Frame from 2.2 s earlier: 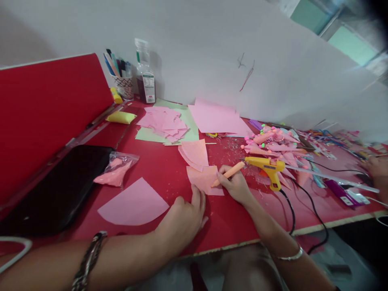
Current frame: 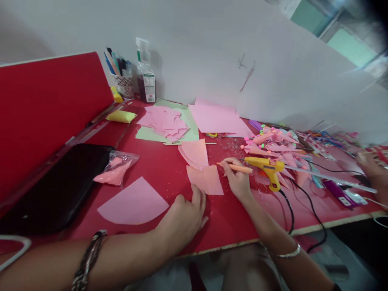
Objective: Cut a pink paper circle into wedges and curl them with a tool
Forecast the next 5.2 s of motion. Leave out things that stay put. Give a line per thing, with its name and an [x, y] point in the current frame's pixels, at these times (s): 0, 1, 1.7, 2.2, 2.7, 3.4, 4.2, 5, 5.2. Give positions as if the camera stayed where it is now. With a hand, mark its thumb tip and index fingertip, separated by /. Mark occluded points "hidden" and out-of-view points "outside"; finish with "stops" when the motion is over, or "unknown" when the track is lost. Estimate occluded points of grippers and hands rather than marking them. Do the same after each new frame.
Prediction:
orange highlighter pen: [235, 167] [229, 172] [237, 167] [234, 168] [238, 168] [237, 167] [240, 166] [243, 169] [242, 169]
orange-tinted paper wedge: [205, 179] [205, 179] [206, 179] [205, 179] [206, 179] [204, 179] [209, 215] [198, 157] [194, 149]
left hand: [205, 215]/[203, 192] [205, 215]/[203, 192] [205, 214]/[203, 192] [204, 214]/[202, 192] [204, 214]/[203, 191] [203, 213]/[202, 191] [197, 253]/[208, 236] [196, 157]/[194, 157] [190, 144]/[187, 142]
right hand: [225, 163]/[223, 166] [221, 171]/[224, 182] [226, 163]/[223, 164] [229, 161]/[224, 169] [233, 161]/[227, 170] [232, 160]/[227, 168] [235, 160]/[228, 158] [238, 163]/[230, 160] [237, 163]/[229, 161]

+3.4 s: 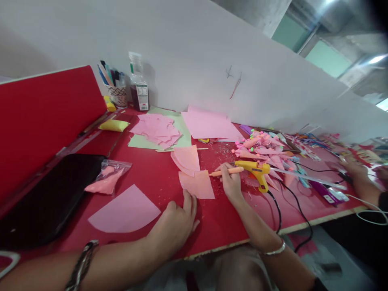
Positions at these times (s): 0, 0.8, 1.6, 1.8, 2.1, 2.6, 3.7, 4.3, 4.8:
orange highlighter pen: [227, 171] [229, 170] [232, 173] [231, 173] [229, 173] [226, 175] [186, 250] [218, 225] [219, 206]
orange-tinted paper wedge: [197, 184] [202, 219] [189, 162] [185, 155] [170, 159] [172, 155] stops
pink paper wedge: [126, 212] [126, 212] [126, 212] [126, 212] [126, 212] [126, 212] [156, 214] [191, 212] [199, 207]
left hand: [195, 218]/[195, 196] [189, 258]/[200, 240] [186, 164]/[184, 164] [180, 152]/[178, 150] [160, 171]/[159, 166] [167, 160]/[169, 158] [106, 265]/[121, 252] [161, 248]/[181, 223] [202, 252]/[197, 220]
right hand: [222, 165]/[217, 173] [224, 165]/[218, 163] [227, 168]/[219, 165] [226, 168]/[219, 166] [222, 169]/[216, 168] [221, 170]/[214, 171] [175, 262]/[170, 248] [208, 226]/[201, 216] [205, 204]/[201, 201]

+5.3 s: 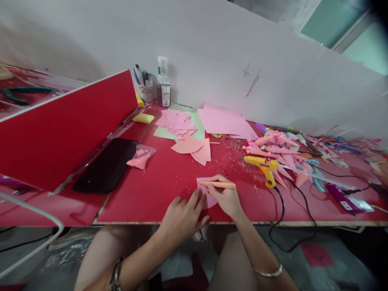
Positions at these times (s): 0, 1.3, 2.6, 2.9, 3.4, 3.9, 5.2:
orange highlighter pen: [218, 184] [223, 187] [231, 188] [237, 186] [223, 199] [236, 186] [239, 185]
left hand: [206, 216]/[204, 197] [203, 213]/[204, 202] [203, 219]/[207, 207] [204, 220]/[208, 207] [202, 224]/[206, 217] [203, 224]/[206, 216] [205, 228]/[207, 215]
right hand: [209, 185]/[206, 183] [214, 187]/[210, 187] [222, 187]/[220, 188] [226, 185]/[224, 184] [214, 200]/[208, 199] [227, 185]/[224, 186] [230, 184]/[228, 185]

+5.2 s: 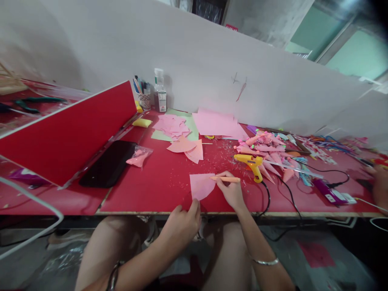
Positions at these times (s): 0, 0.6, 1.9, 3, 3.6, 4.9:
orange highlighter pen: [226, 179] [208, 181] [215, 187] [216, 183] [226, 171] [211, 188]
pink paper wedge: [202, 185] [199, 186] [201, 177] stops
left hand: [196, 217]/[198, 206] [196, 217]/[199, 207] [189, 214]/[193, 195] stops
right hand: [218, 178]/[217, 179] [200, 182]/[197, 182] [210, 185]/[208, 183] [211, 182]/[210, 183] [223, 170]/[221, 169] [206, 186]/[205, 189]

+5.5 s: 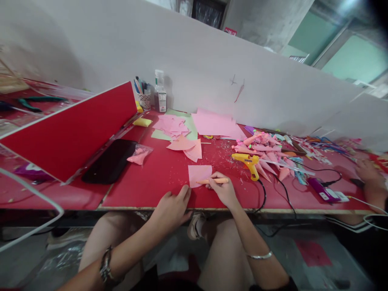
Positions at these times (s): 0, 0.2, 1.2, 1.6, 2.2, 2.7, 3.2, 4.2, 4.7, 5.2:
orange highlighter pen: [213, 181] [218, 175] [209, 186] [213, 183] [225, 170] [212, 185] [219, 179] [225, 176] [225, 170] [229, 165]
left hand: [188, 208]/[189, 190] [188, 208]/[189, 191] [188, 209]/[190, 190] [188, 209]/[189, 191] [189, 209]/[189, 191] [188, 209]/[189, 191] [189, 209]/[190, 191] [197, 208]/[199, 185] [197, 208]/[197, 186] [191, 206]/[195, 188]
right hand: [209, 179]/[209, 182] [214, 173]/[214, 176] [205, 184]/[204, 187] [210, 181]/[209, 185] [221, 168]/[220, 170] [209, 183]/[208, 187] [215, 177]/[214, 181] [222, 174]/[221, 178] [222, 167]/[222, 171] [227, 163]/[224, 162]

